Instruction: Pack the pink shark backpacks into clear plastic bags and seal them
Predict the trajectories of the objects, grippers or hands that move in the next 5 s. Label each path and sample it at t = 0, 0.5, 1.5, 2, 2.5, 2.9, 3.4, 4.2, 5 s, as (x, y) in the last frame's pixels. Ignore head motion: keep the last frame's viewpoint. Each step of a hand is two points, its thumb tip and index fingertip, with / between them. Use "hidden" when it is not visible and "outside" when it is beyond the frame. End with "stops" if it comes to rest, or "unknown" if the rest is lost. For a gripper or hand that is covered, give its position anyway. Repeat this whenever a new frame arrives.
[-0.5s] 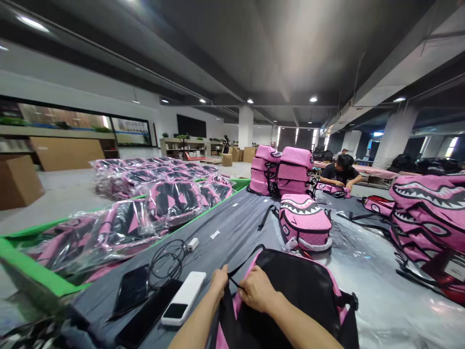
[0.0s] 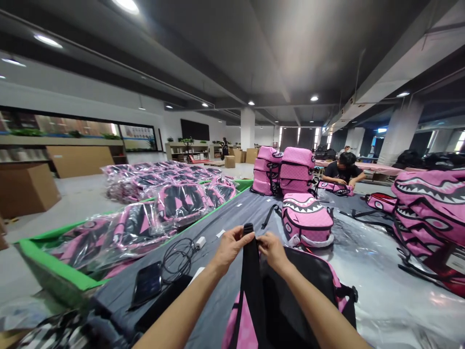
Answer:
pink shark backpack with black back panel: (294, 305) (294, 321) (287, 302) (289, 320) (284, 340) (286, 322) (285, 320) outside (278, 328)
left hand: (254, 232)/(249, 236) (284, 247)/(276, 252) (337, 290)/(338, 291) (333, 285)/(331, 292) unknown

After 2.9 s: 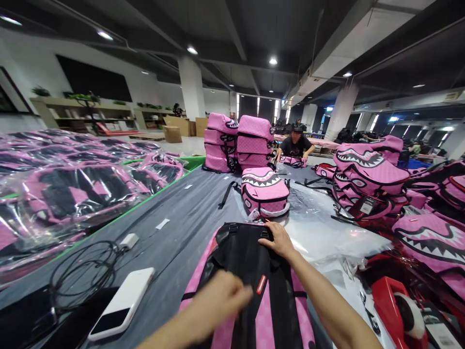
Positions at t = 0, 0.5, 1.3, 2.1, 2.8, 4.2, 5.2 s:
pink shark backpack with black back panel: (247, 291) (246, 291) (247, 334) (240, 298) (241, 290) (242, 291) (236, 303)
left hand: (249, 289)/(238, 297) (234, 237)/(233, 228) (245, 248)/(237, 245) (251, 255)/(241, 236) (249, 248)/(248, 234) (249, 239)/(245, 238) (245, 302)/(251, 289)
right hand: (258, 240)/(262, 225) (260, 245)/(261, 231) (253, 253)/(259, 242) (267, 238)/(261, 226) (261, 234)/(257, 223) (223, 272)/(222, 267) outside

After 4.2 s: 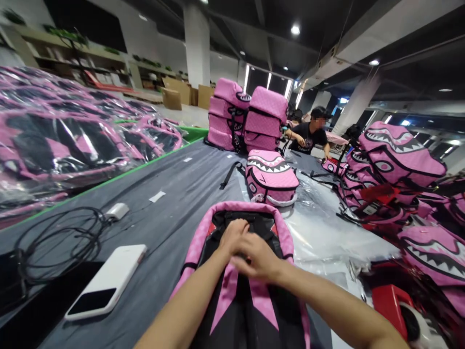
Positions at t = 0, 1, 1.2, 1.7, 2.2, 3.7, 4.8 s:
pink shark backpack with black back panel: (241, 281) (234, 292) (231, 296) (228, 304) (229, 278) (244, 340) (244, 340)
clear plastic bag: hidden hidden hidden hidden hidden (341, 290) outside
left hand: (252, 228)/(248, 226) (246, 296)/(253, 283) (243, 286)/(248, 271) outside/(248, 312) (251, 270)/(247, 247) outside/(341, 337) outside
right hand: (226, 264)/(225, 257) outside outside (238, 267)/(235, 254) (278, 222)/(273, 219) (334, 261)/(333, 275) (355, 348)/outside

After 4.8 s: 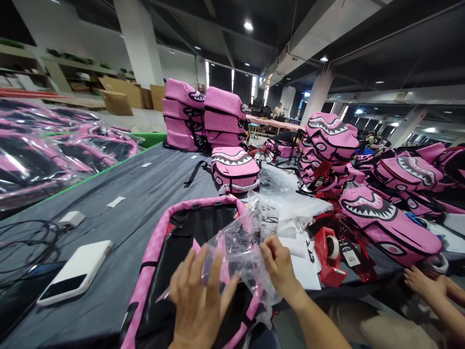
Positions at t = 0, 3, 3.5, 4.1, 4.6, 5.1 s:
pink shark backpack with black back panel: (196, 271) hidden (183, 276) (191, 238) stops
clear plastic bag: (240, 257) hidden (182, 284) (171, 260) stops
black and red backpack hang tag: hidden hidden hidden (236, 310) (221, 316) (252, 317)

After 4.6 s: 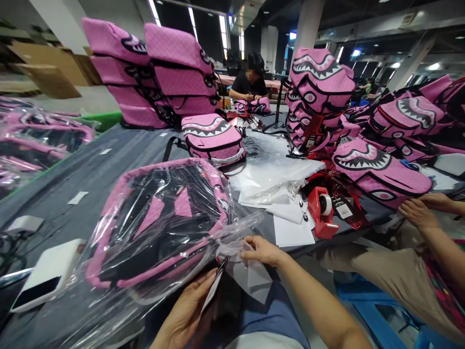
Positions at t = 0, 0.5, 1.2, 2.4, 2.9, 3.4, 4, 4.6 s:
pink shark backpack with black back panel: (163, 221) (163, 221) (163, 221) (163, 221) hidden hidden (169, 201) (169, 208)
clear plastic bag: (153, 242) (153, 242) (153, 242) (153, 242) (175, 219) (192, 201) (178, 231) (185, 227)
black and red backpack hang tag: (217, 281) (247, 277) (246, 279) hidden hidden hidden hidden hidden
left hand: (220, 276)/(216, 269) (230, 271)/(225, 269) (234, 280)/(226, 278) (246, 287)/(267, 280) unknown
right hand: (240, 258)/(241, 252) (246, 277)/(243, 284) (255, 262)/(255, 275) (242, 250)/(238, 228) unknown

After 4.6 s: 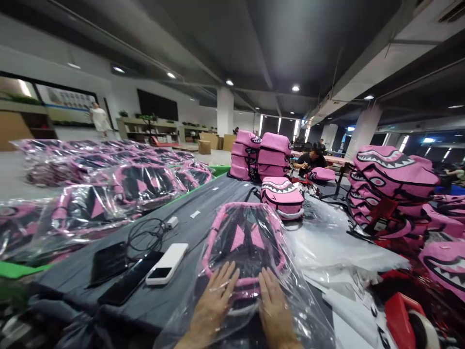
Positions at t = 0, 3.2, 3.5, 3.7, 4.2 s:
clear plastic bag: (243, 271) (239, 289) (237, 287) (239, 273) (238, 272)
left hand: (231, 288)/(239, 269) outside/(146, 340) unknown
right hand: (263, 296)/(257, 276) (319, 302)/(318, 298) (323, 321)/(325, 316) (324, 299)/(326, 312) (311, 282)/(310, 290)

